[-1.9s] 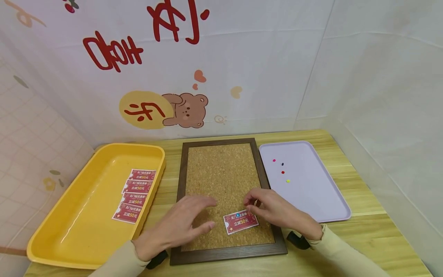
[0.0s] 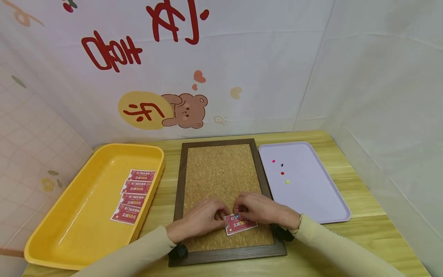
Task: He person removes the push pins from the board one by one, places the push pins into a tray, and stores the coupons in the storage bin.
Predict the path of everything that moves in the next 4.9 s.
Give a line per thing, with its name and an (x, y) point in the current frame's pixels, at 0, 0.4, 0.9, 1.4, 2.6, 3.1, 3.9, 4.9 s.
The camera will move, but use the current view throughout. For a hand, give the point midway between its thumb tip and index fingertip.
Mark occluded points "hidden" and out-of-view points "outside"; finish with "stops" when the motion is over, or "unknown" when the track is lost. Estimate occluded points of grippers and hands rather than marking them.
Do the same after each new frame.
red coupon: (240, 223) (240, 223) (240, 223) (240, 223) (240, 223) (240, 223) (240, 223) (223, 208)
blue push pin: (236, 216) (236, 216) (236, 216) (236, 216) (236, 216) (237, 216) (238, 216) (252, 196)
left hand: (228, 223) (229, 223) (228, 221) (228, 222) (228, 222) (228, 222) (227, 219) (212, 202)
right hand: (238, 219) (238, 218) (238, 219) (238, 219) (238, 219) (238, 219) (240, 219) (255, 199)

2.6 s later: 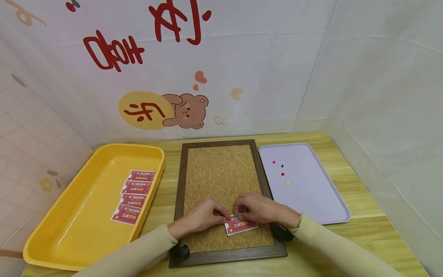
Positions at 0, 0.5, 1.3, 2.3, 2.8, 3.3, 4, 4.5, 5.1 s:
red coupon: (241, 224) (241, 224) (241, 224) (224, 209) (204, 198) (180, 189) (147, 191) (130, 197) (124, 202)
blue push pin: (237, 217) (238, 216) (239, 216) (253, 196) (270, 190) (283, 184) (292, 183) (294, 184) (296, 186)
left hand: (228, 223) (229, 223) (228, 220) (213, 203) (192, 189) (166, 183) (132, 184) (115, 190) (111, 195)
right hand: (238, 220) (239, 219) (241, 220) (256, 200) (273, 192) (286, 187) (295, 185) (298, 184) (300, 187)

